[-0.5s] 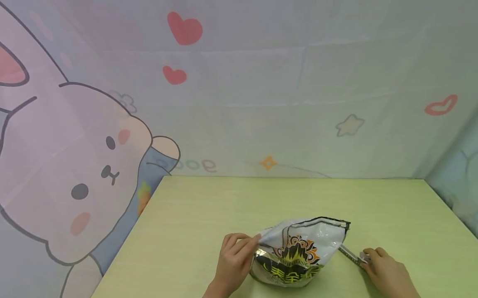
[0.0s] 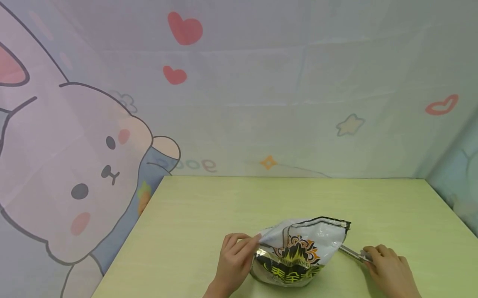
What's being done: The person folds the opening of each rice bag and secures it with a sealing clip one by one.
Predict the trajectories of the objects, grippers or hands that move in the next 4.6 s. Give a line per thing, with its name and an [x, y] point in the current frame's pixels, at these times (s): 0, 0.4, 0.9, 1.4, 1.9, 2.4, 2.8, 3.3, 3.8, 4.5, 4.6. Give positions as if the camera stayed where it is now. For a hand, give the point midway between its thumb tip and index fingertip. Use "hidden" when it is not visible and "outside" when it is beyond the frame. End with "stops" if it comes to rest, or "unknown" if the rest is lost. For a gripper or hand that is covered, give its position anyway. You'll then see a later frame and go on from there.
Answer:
long white sealing clip: [364, 257] [366, 252] [369, 248] [370, 246] [371, 242] [371, 236] [372, 234] [375, 233] [378, 230] stops
right hand: [355, 252] [356, 248] [358, 238] [359, 239] [360, 234] [365, 232] [366, 232] [370, 231] [376, 226] stops

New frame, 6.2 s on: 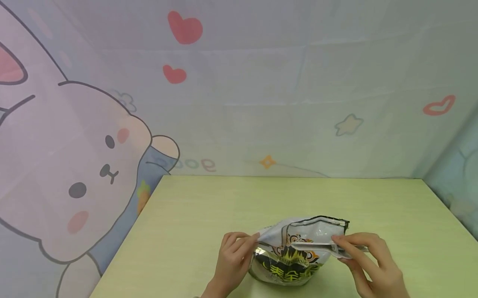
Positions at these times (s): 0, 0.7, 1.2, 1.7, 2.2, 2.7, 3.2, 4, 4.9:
long white sealing clip: [328, 247] [313, 247] [313, 236] [308, 222] [303, 223] [298, 222] [295, 224] [288, 225] [282, 228]
right hand: [330, 242] [316, 244] [318, 232] [317, 222] [311, 219] [304, 217] [303, 216] [298, 215] [289, 218]

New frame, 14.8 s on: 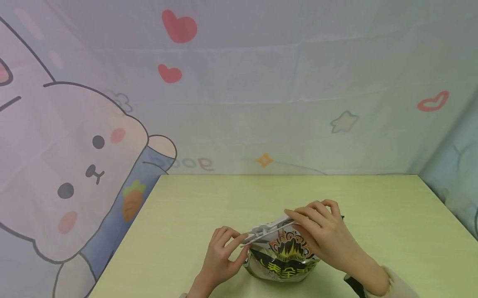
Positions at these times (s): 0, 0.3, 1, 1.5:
right hand: [284, 214] [290, 214] [298, 218] unknown

